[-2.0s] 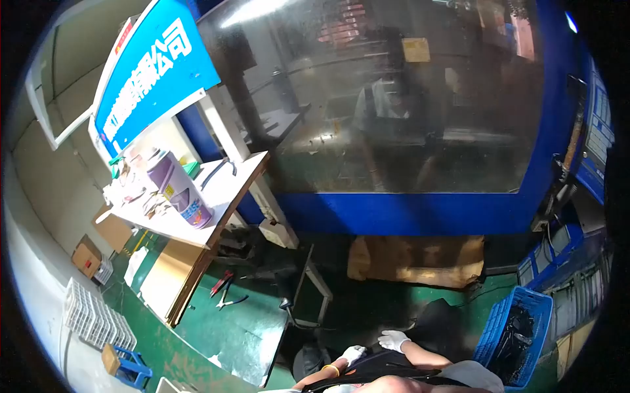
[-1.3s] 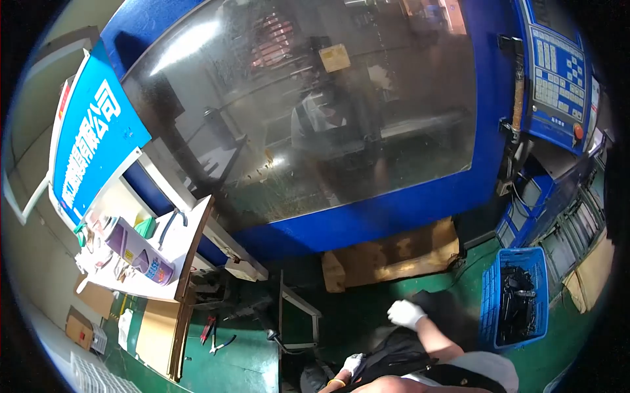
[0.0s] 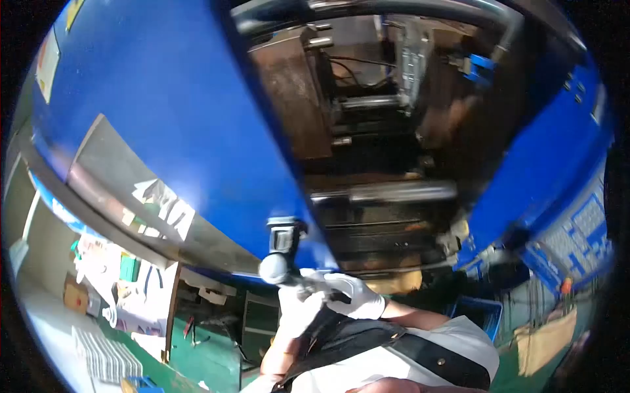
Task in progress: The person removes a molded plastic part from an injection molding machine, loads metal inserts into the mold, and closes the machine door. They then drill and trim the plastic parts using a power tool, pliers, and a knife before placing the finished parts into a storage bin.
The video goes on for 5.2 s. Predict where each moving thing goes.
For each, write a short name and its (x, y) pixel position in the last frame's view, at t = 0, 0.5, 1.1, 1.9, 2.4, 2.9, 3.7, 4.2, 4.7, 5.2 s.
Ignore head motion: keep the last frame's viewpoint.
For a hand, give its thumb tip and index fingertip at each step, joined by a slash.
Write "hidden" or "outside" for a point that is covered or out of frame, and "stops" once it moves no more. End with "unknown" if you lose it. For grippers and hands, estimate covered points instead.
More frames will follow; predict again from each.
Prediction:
blue sliding machine door with window: (157, 157) (117, 217) (151, 216) stops
black hollow plastic housing: hidden hidden hidden hidden hidden (350, 87) (213, 355) stops
flat black plastic cover plate: hidden hidden hidden hidden (309, 83) (316, 251) (225, 377) (220, 377) stops
small metal insert: hidden hidden hidden hidden hidden hidden (166, 350) (167, 348) (169, 348) (207, 341)
left hand: (324, 288)/(324, 287) (198, 257)/(209, 260) (304, 183)/(283, 165) (311, 120)/(312, 109) (318, 102)/(321, 106) (295, 260)/(298, 260) (220, 383)/(224, 389) (173, 346)/(171, 348) (173, 345)/(172, 347) (219, 342)/(214, 339)
right hand: (329, 296)/(322, 287) (330, 195)/(326, 196) (330, 105)/(331, 104) (309, 94)/(314, 87) (312, 95)/(308, 84) (347, 100)/(339, 100) (220, 367)/(221, 363) (216, 356)/(219, 353) (213, 354)/(217, 355) (220, 340)/(222, 338)

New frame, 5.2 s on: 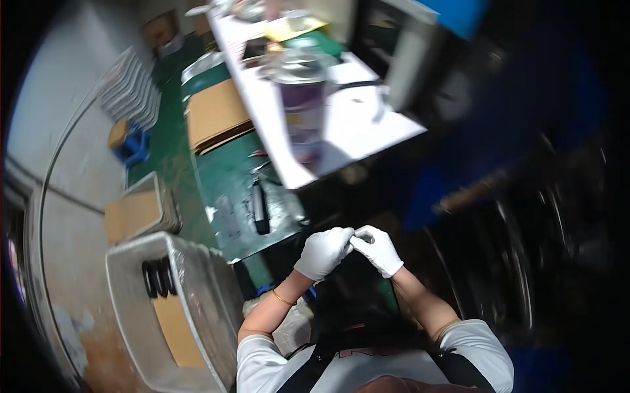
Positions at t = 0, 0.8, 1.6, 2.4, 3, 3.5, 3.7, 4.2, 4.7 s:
blue sliding machine door with window: (497, 123) (497, 123) (497, 123) (497, 123) (497, 123) (497, 123) (497, 123) (494, 83) (530, 144)
left hand: (352, 243)/(349, 234) (550, 282)/(554, 270) unknown
right hand: (351, 239)/(351, 237) (551, 359)/(555, 363) unknown

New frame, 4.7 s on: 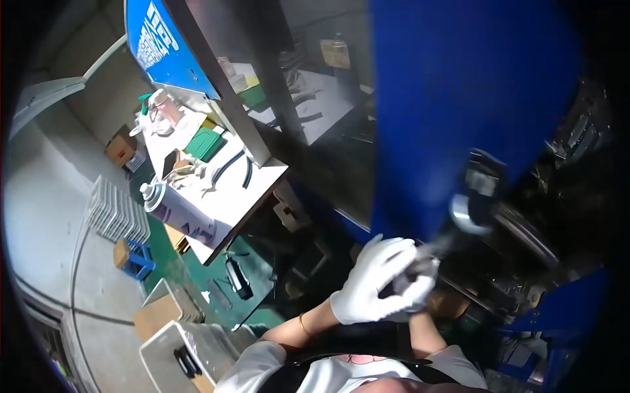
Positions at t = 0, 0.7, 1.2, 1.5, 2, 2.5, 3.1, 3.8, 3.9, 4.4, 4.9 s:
blue sliding machine door with window: (379, 108) (425, 172) (455, 161) (468, 186) (366, 235) stops
black hollow plastic housing: (237, 277) (235, 276) (235, 269) (234, 268) (241, 270) (260, 284) (256, 285) (256, 286) (256, 286) (256, 285) (253, 272)
black power drill: hidden hidden (272, 263) (272, 263) (272, 263) (271, 262) (284, 284) (285, 290) (286, 290) (286, 286) (265, 268)
left hand: (404, 284)/(401, 240) (232, 281)/(225, 272) (242, 276)/(224, 265) (242, 277)/(227, 265) (239, 286)/(227, 268) (252, 294)/(252, 275) (255, 291)/(253, 271) (256, 290)/(254, 272) (256, 291)/(254, 272) (256, 292)/(254, 272) (252, 280)/(244, 262)
right hand: (410, 265)/(407, 252) (542, 316)/(541, 310) (567, 331)/(562, 329) unknown

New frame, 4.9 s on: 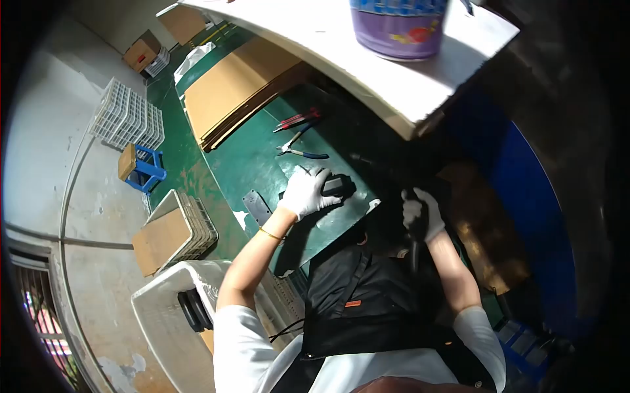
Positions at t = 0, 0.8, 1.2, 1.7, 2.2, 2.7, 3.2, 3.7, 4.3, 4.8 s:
black hollow plastic housing: (320, 189) (259, 225) (262, 222) (274, 215) (288, 215) (273, 206) (288, 195) (256, 214) (253, 215) (271, 221)
blue-handled cutting pliers: (297, 145) (297, 145) (285, 147) (298, 187) (325, 187) (307, 198) (328, 195) (246, 144) stops
red and black utility knife: (297, 120) (297, 120) (297, 120) (297, 120) (297, 120) (297, 120) (297, 120) (297, 120) (257, 147) (303, 177)
thin black plastic sprue runner: hidden (260, 205) (264, 201) (280, 199) (298, 200) (278, 186) (297, 148) stops
left hand: (339, 202)/(328, 170) (228, 215)/(252, 200) (229, 210)/(251, 198) (242, 203)/(266, 191) (258, 199)/(279, 192) (240, 191)/(259, 183) (259, 182)/(281, 176) (222, 209)/(243, 193) (218, 208)/(243, 190) (235, 210)/(264, 196)
right hand: (417, 190)/(407, 193) (312, 150)/(293, 131) (290, 143)/(275, 135) (313, 192)/(283, 173) (337, 192)/(313, 176) (311, 202)/(288, 183) (333, 202)/(318, 185) (241, 146)/(241, 136) (250, 155)/(237, 136) (271, 222)/(289, 186)

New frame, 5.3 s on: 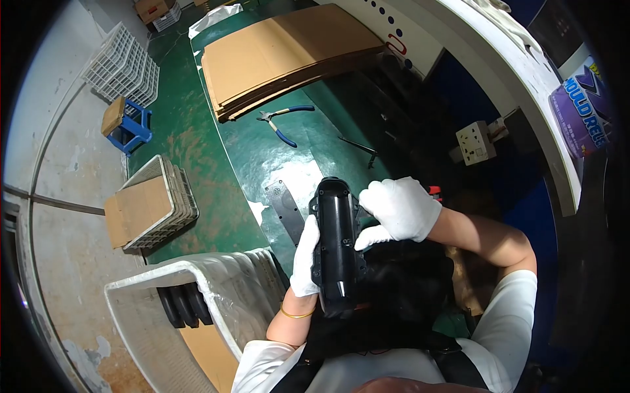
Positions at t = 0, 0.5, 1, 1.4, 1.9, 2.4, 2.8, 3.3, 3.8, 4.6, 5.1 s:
black hollow plastic housing: (336, 243) (341, 243) (337, 240) (339, 239) (329, 234) (301, 215) (332, 199) (339, 202) stops
flat black plastic cover plate: (285, 208) (285, 208) (285, 208) (285, 208) (285, 208) (285, 208) (285, 208) (275, 212) (290, 197) (309, 197) (314, 217)
blue-handled cutting pliers: (281, 121) (281, 121) (281, 121) (281, 121) (281, 121) (281, 121) (274, 121) (270, 121) (342, 186) (360, 209) (353, 229)
red and black utility knife: (399, 200) (387, 225) (400, 230) (401, 229) (386, 242) (336, 136) (331, 105) stops
left hand: (303, 217)/(341, 208) (304, 215)/(341, 206) (293, 210)/(331, 198) (303, 210)/(332, 198) (295, 205)/(325, 191) (301, 218)/(313, 191) (361, 218)/(347, 185) (275, 199)/(255, 185) (290, 210)/(288, 209) (290, 211)/(287, 192) (310, 218)/(330, 213)
right hand: (356, 247)/(379, 208) (361, 254)/(377, 225) (362, 286)/(377, 231) (362, 282)/(382, 234) (362, 262)/(375, 246) (321, 134)/(330, 134) (276, 135)/(276, 108) (280, 127)/(276, 111) (361, 199)/(333, 174) (382, 223)/(359, 193) (379, 232)/(345, 209)

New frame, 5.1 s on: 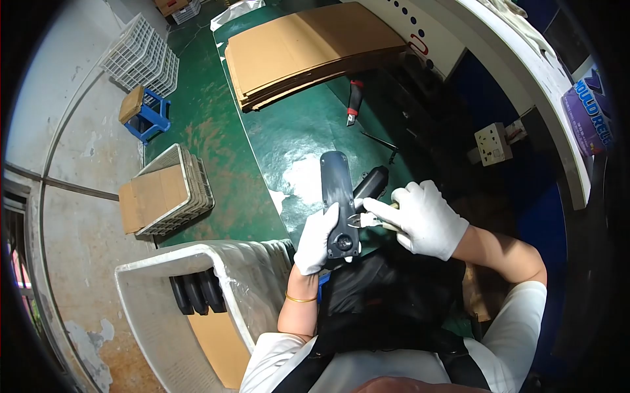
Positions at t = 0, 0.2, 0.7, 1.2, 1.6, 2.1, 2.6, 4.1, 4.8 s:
black hollow plastic housing: (369, 189) (369, 189) (369, 189) (369, 189) (364, 186) (389, 231) (392, 223) (419, 253) (336, 206)
flat black plastic cover plate: (339, 204) (336, 204) (310, 189) (301, 181) (430, 214) (436, 248) (450, 252) (424, 250) (345, 206)
blue-handled cutting pliers: (374, 220) (373, 220) (373, 236) (316, 132) (321, 132) stops
left hand: (334, 205)/(353, 202) (335, 203)/(354, 200) (313, 194)/(334, 194) (307, 188)/(329, 189) (385, 211)/(394, 218) (383, 248)/(374, 222) (397, 244)/(382, 223) (398, 222)/(431, 236) (324, 196)/(342, 194)
right hand: (400, 223)/(369, 198) (397, 226)/(369, 202) (391, 233)/(368, 222) (311, 144)/(304, 122) (448, 194)/(432, 200) (449, 219)/(429, 226) (473, 216)/(458, 220) (417, 218)/(423, 196) (378, 174)/(377, 171)

